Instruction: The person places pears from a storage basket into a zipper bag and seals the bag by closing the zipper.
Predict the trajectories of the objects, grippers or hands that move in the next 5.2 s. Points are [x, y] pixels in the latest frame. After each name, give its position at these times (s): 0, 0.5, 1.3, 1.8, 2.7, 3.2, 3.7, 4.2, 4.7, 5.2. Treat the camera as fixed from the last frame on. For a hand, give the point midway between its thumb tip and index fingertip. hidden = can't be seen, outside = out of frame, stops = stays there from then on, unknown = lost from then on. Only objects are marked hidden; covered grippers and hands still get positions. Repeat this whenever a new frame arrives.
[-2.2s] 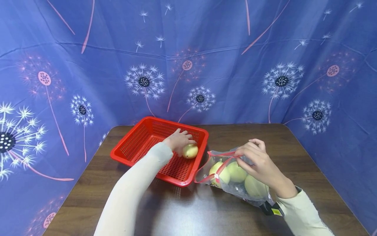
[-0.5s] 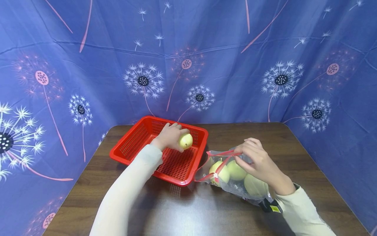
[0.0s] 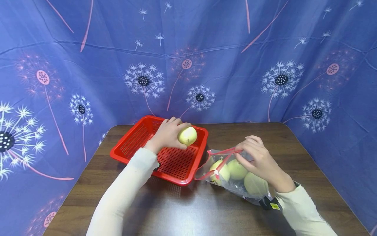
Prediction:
pale yellow pear: [187, 136] [199, 143] [209, 154] [215, 161] [216, 167] stops
left hand: [192, 137] [203, 145] [216, 158] [223, 167] [222, 169] [216, 169] [212, 170] [210, 174] [202, 180] [203, 177]

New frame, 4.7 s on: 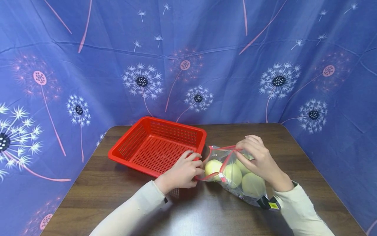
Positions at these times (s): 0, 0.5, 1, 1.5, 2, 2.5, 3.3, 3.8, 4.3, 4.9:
pale yellow pear: [214, 170] [214, 170] [215, 167] [215, 160] [216, 150] [224, 151] [223, 156] hidden hidden hidden
clear Mickey zipper bag with pears: [236, 174] [235, 174] [235, 171] [231, 168] [226, 164] [224, 163] [223, 166] [220, 168] stops
left hand: [201, 181] [202, 177] [200, 166] [204, 151] [207, 137] [213, 134] [216, 142] [214, 143] [212, 130] [221, 124]

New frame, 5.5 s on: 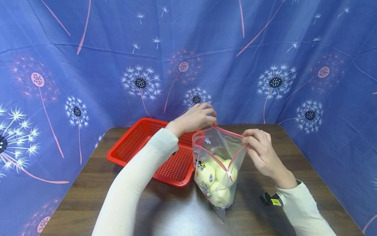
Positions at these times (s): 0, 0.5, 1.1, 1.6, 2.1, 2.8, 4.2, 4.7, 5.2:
clear Mickey zipper bag with pears: [217, 169] [218, 170] [218, 170] [227, 168] [231, 164] [231, 161] stops
left hand: [218, 127] [218, 127] [217, 126] [214, 128] [210, 131] [201, 135] [196, 139] [197, 140] [201, 140]
right hand: [250, 146] [242, 162] [238, 173] [263, 167] [276, 153] [277, 139] [275, 134] [280, 136] [280, 136]

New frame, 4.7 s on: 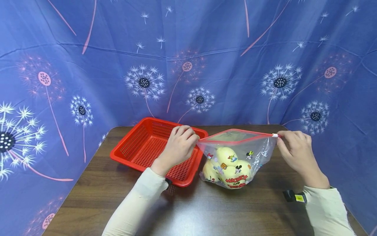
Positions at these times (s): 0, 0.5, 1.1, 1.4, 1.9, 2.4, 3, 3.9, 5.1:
left hand: [199, 140] [203, 140] [230, 139] [247, 140] [265, 140] [268, 138] [272, 139] [267, 140] [248, 144]
right hand: [284, 137] [284, 138] [285, 138] [284, 139] [283, 139] [282, 139] [277, 140] stops

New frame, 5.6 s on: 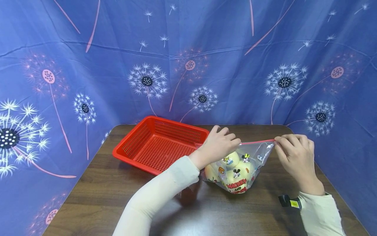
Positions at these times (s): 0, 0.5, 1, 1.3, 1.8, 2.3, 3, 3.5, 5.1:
left hand: [241, 145] [231, 145] [224, 146] [219, 147] [213, 148] [208, 150] [202, 151] [199, 151] [205, 151]
right hand: [282, 141] [282, 142] [282, 142] [282, 143] [283, 144] [284, 144] [284, 144] [285, 144] [282, 154]

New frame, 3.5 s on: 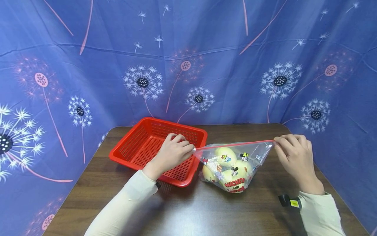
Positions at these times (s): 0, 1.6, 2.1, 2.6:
clear Mickey zipper bag with pears: [233, 165] [233, 170] [234, 173] [232, 167]
left hand: [196, 152] [202, 151] [205, 144] [204, 135]
right hand: [280, 142] [278, 152] [273, 148] [262, 139]

